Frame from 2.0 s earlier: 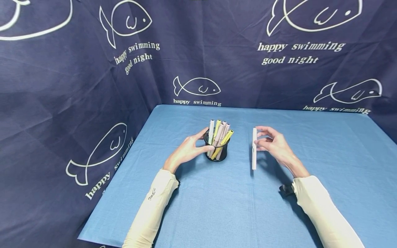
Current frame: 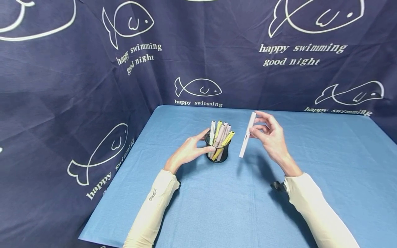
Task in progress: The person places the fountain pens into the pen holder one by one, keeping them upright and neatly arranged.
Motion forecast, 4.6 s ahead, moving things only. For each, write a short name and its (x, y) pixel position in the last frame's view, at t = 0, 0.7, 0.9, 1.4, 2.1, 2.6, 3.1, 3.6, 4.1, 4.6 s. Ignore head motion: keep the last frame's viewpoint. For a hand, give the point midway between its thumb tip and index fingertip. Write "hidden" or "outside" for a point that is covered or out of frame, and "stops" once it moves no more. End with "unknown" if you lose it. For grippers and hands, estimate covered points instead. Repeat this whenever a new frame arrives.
pale lilac fountain pen: (247, 135) (240, 131) (237, 130) (233, 127) (230, 124) (228, 125) (227, 127) (223, 130) hidden hidden
right hand: (256, 121) (248, 116) (245, 116) (242, 113) (240, 110) (237, 111) (236, 113) (233, 117) (238, 115) (247, 120)

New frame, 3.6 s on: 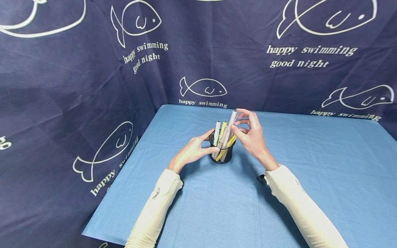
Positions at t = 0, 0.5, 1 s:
right hand: (238, 117) (244, 116) (253, 122)

